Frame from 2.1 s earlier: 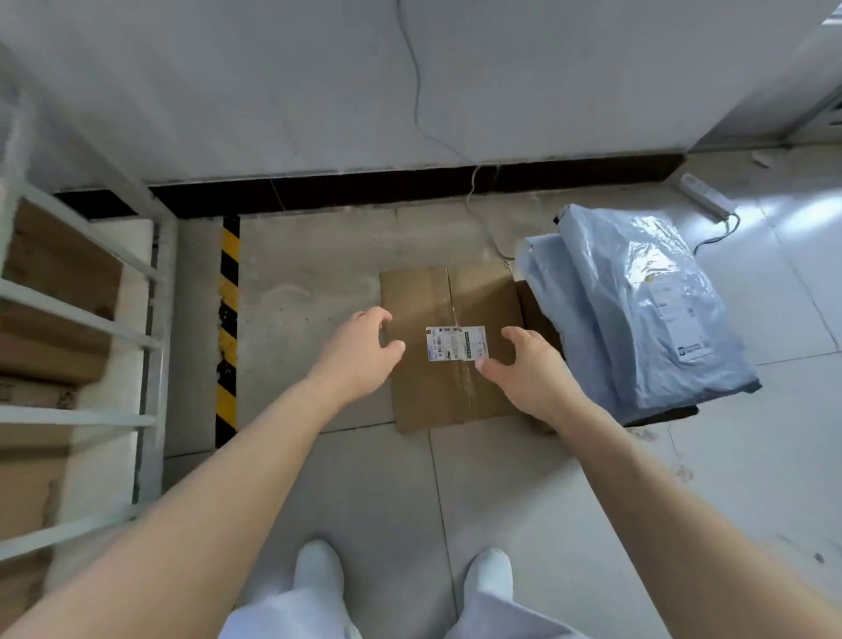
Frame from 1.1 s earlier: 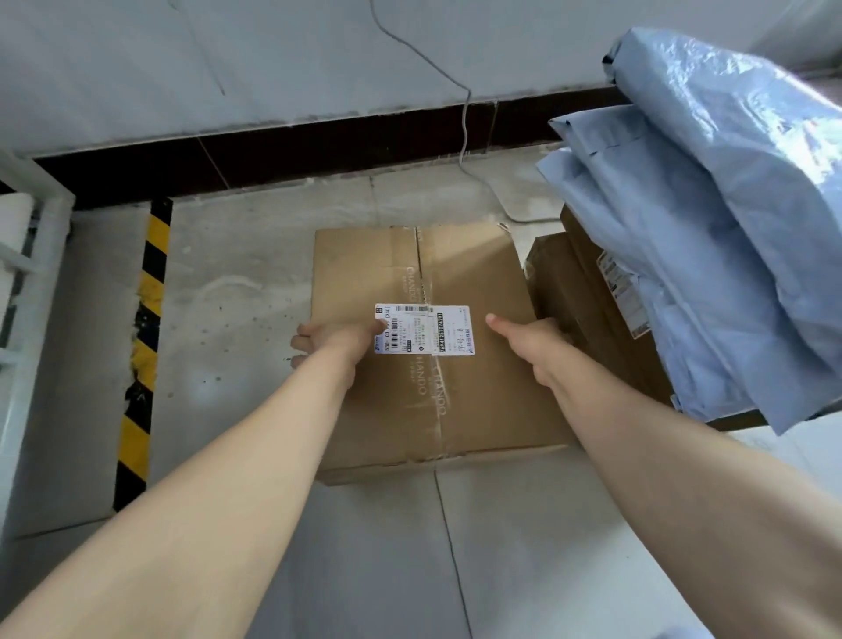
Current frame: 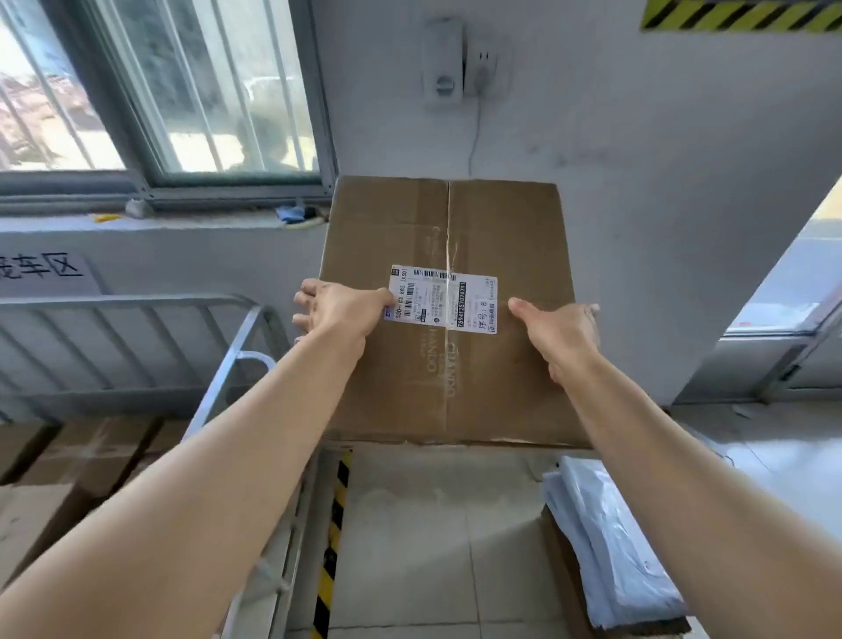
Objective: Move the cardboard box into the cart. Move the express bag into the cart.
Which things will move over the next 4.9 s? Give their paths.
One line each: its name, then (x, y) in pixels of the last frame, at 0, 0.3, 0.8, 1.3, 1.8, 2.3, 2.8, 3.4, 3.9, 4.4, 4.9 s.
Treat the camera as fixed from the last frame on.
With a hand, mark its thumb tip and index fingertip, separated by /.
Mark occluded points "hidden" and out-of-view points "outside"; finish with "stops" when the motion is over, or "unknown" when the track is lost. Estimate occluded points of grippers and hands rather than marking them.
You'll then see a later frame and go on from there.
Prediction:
large square cardboard box with white label: (447, 310) (282, 243) outside (33, 447) (139, 508) (173, 600) (183, 620) (177, 602) (177, 602) hidden hidden
left hand: (394, 289)/(313, 289) (145, 226)/outside outside outside outside outside outside outside (73, 631)/(155, 519) outside (669, 531)/(632, 489)
right hand: (514, 293)/(586, 311) (345, 224)/(416, 240) outside outside/(17, 441) (11, 516)/(78, 504) (34, 601)/(92, 593) (14, 630)/(65, 620) outside outside/(250, 631) outside (777, 584)/(813, 576)

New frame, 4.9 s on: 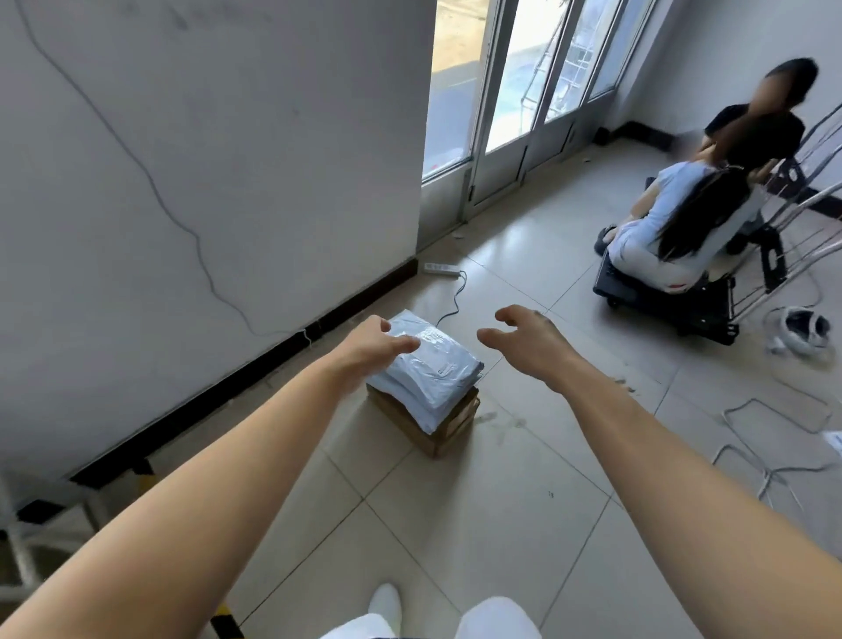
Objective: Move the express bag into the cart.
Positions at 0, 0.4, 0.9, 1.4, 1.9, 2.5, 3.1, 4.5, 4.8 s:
bunch of grey plastic express bags: (426, 366) (426, 366) (426, 366) (417, 374) (421, 347) (356, 220) outside hidden outside
left hand: (419, 336)/(389, 324) (431, 292)/(401, 300) (419, 322)/(396, 333) (405, 360)/(395, 377) (407, 329)/(407, 338) (340, 204)/(323, 222) unknown
right hand: (480, 325)/(496, 307) (474, 274)/(479, 266) (448, 300)/(458, 296) (430, 339)/(444, 346) (431, 314)/(434, 334) (388, 178)/(385, 209) outside unknown

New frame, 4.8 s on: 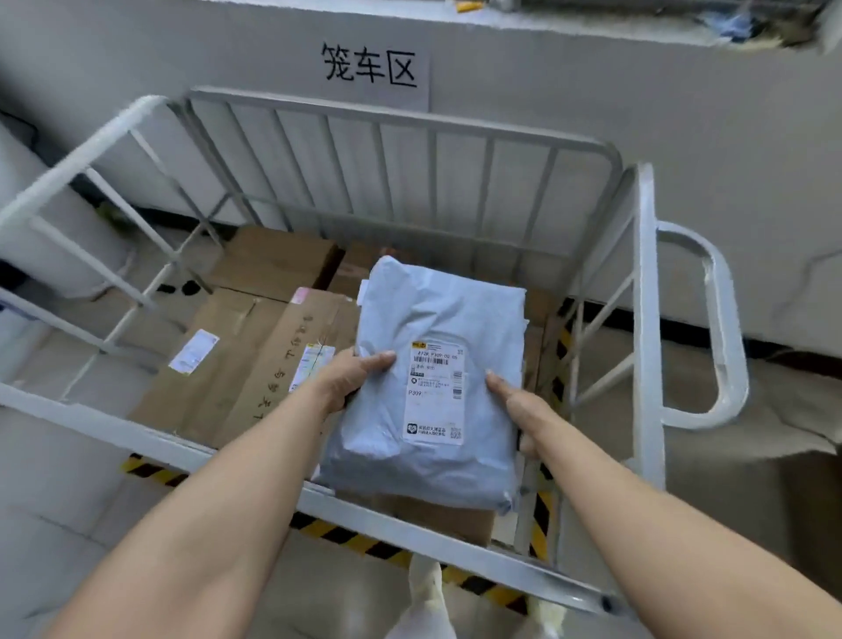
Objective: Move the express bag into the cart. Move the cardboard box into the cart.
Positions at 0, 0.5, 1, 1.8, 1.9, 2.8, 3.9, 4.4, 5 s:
bunch of grey plastic express bags: (432, 385) (428, 416) (450, 425) stops
left hand: (397, 358)/(394, 364) (403, 343)/(383, 327) (747, 328)/(702, 282) outside outside outside outside outside outside
right hand: (475, 370)/(473, 394) (509, 375)/(522, 373) (802, 377)/(817, 354) outside outside outside outside outside outside

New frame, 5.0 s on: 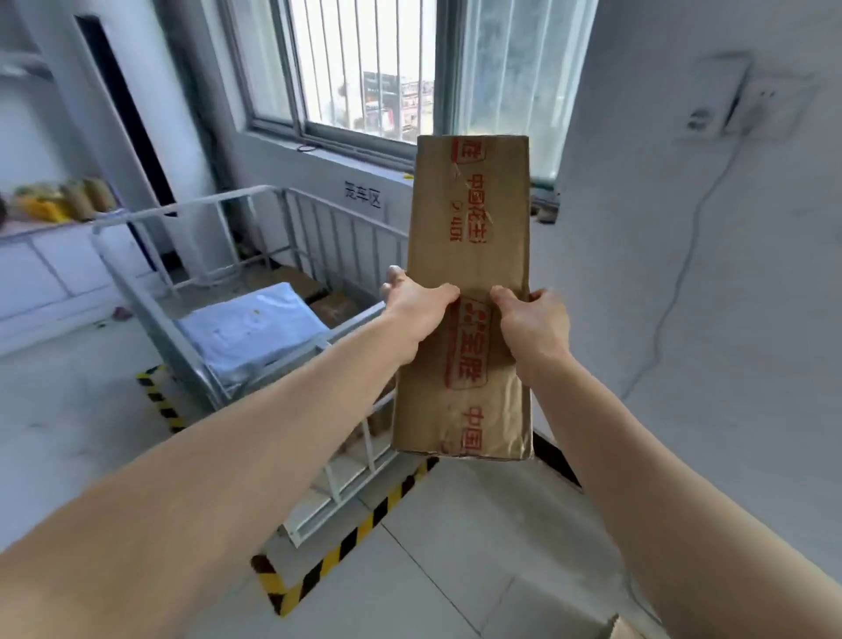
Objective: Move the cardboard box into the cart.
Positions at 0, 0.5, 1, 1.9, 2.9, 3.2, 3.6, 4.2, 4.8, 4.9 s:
long narrow cardboard box with red print: (467, 300) (126, 208) (88, 190) (123, 165) (227, 292) (230, 302) (212, 283) (212, 283) hidden hidden
left hand: (453, 279)/(400, 268) (112, 197)/(68, 189) (77, 180)/(49, 178) (128, 162)/(126, 161) (226, 291)/(229, 291) (225, 303)/(231, 302) (235, 268)/(241, 268) (200, 250)/(225, 254) (246, 400)/(266, 409) (280, 422)/(291, 428)
right hand: (502, 280)/(519, 295) (158, 199)/(190, 209) (112, 182)/(137, 190) (146, 166)/(162, 174) (232, 298)/(246, 309) (233, 310)/(244, 320) (233, 274)/(241, 281) (176, 279)/(195, 291) (164, 482)/(177, 532) (196, 511)/(213, 567)

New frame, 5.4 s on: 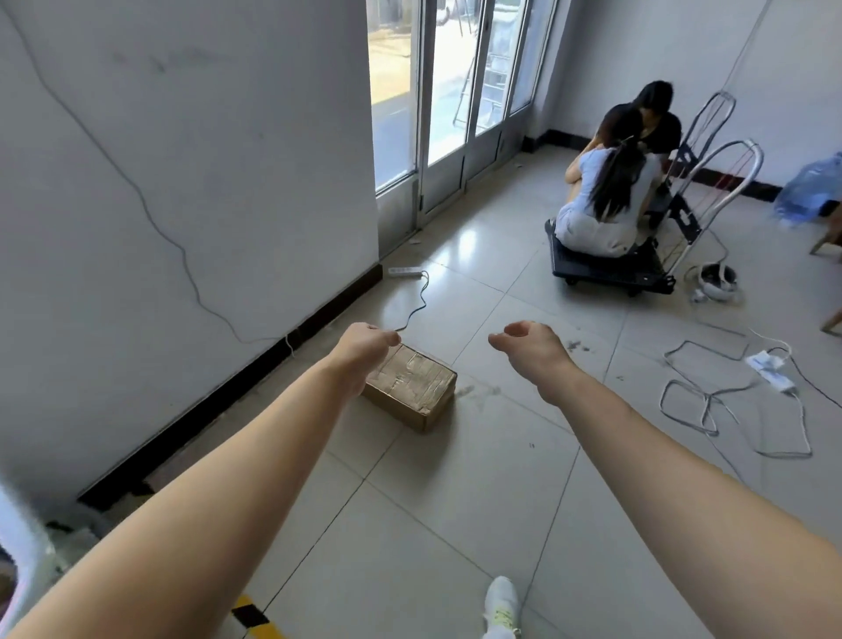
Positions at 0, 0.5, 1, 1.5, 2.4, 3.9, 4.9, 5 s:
worn wrinkled flat cardboard box: (410, 385) (410, 385) (410, 385) (410, 385) (405, 374) (290, 247) hidden hidden
left hand: (401, 339)/(392, 336) (409, 298)/(407, 298) (393, 279)/(392, 290) (406, 347)/(392, 361) (394, 370)/(381, 390) (265, 259)/(189, 427) unknown
right hand: (490, 332)/(505, 325) (465, 269)/(469, 269) (431, 260)/(437, 261) (428, 324)/(431, 321) (405, 352)/(418, 350) (263, 167)/(240, 174) unknown

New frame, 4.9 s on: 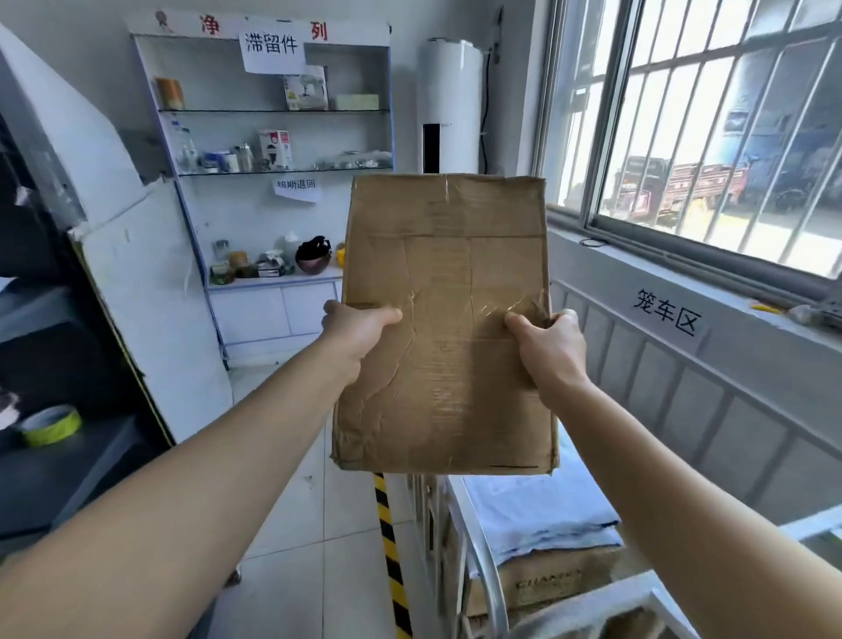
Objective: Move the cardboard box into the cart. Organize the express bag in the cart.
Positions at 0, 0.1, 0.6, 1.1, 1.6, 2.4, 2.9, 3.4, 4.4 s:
worn wrinkled flat cardboard box: (447, 324) (435, 307) (401, 265) (449, 243) (472, 265) (454, 356) (444, 373) (447, 363) (447, 363)
left hand: (401, 302)/(347, 305) (391, 290)/(345, 295) (376, 252)/(353, 258) (432, 234)/(415, 235) (462, 259)/(454, 261) (450, 347)/(446, 345) (440, 368)/(440, 371) (479, 320)/(483, 322) (513, 366)/(517, 375)
right hand: (513, 309)/(537, 317) (495, 293)/(519, 301) (439, 258)/(459, 266) (479, 246)/(495, 253) (493, 273)/(506, 280) (462, 366)/(464, 377) (457, 378)/(456, 384) (494, 341)/(491, 346) (552, 395)/(557, 414)

